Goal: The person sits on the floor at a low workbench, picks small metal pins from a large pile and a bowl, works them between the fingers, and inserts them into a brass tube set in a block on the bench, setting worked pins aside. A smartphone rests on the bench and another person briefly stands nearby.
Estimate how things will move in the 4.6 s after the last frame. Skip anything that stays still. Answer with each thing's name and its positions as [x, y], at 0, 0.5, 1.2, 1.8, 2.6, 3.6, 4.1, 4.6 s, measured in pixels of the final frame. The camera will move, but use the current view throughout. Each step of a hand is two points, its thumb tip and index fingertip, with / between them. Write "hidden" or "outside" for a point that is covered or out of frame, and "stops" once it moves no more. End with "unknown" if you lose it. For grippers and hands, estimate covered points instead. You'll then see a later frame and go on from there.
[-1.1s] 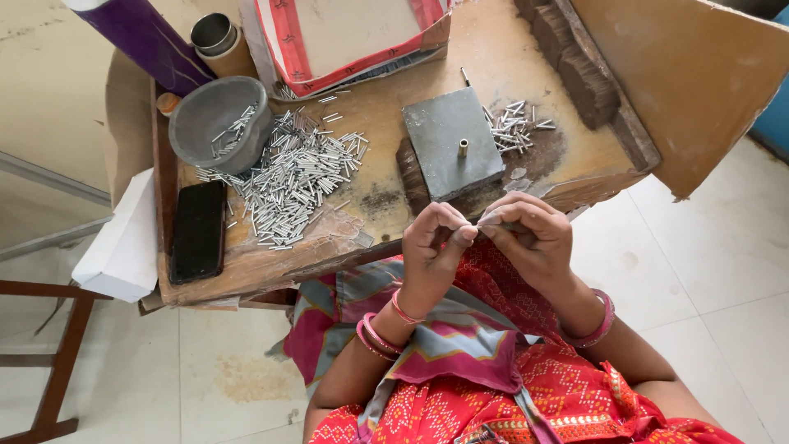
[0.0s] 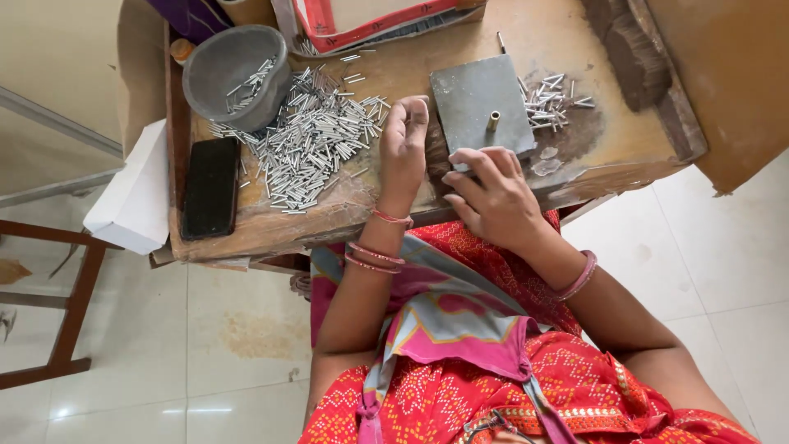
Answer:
small metal pin: hidden [439, 152] hidden hidden [482, 198] [489, 205] [493, 208] [497, 214]
left hand: [427, 107]/[428, 111] [407, 111]/[435, 104] [434, 168]/[432, 158] [471, 203]/[477, 182] [443, 191]/[442, 191] [483, 209]/[492, 199] [483, 220]/[495, 213] [492, 222]/[481, 216]
right hand: [449, 198]/[449, 178] [451, 166]/[450, 156] [446, 168]/[444, 155] [480, 198]/[475, 198] [489, 204]/[490, 195] [504, 199]/[497, 199] [513, 218]/[505, 210] [516, 211]/[515, 203]

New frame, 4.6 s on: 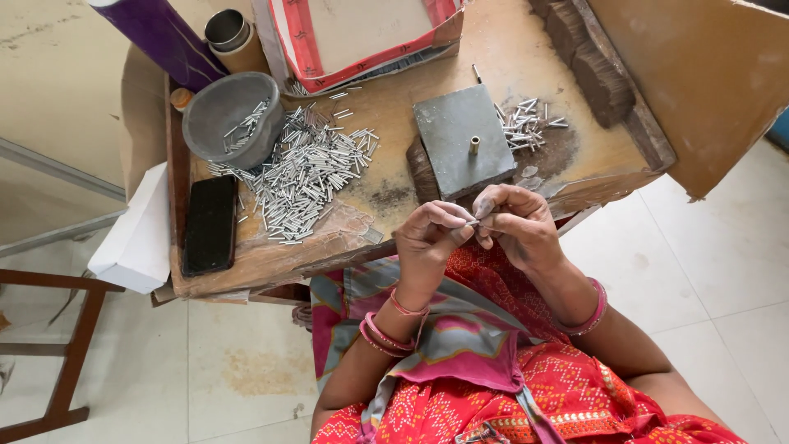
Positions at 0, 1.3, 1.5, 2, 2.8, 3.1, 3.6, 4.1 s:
small metal pin: [473, 222] [473, 222] [478, 223] [478, 227] [481, 229] [485, 231] [491, 234] [491, 233]
left hand: [470, 230]/[458, 225] [471, 230]/[461, 225] [469, 230]/[460, 224] [471, 228]/[465, 229] [474, 229]/[466, 231] [479, 233]/[470, 230] [485, 235]/[475, 239] [487, 234]/[475, 241]
right hand: [491, 218]/[489, 211] [484, 224]/[483, 217] [487, 229]/[485, 205] [487, 229]/[488, 219] [489, 232]/[497, 222] [493, 234]/[501, 224] stops

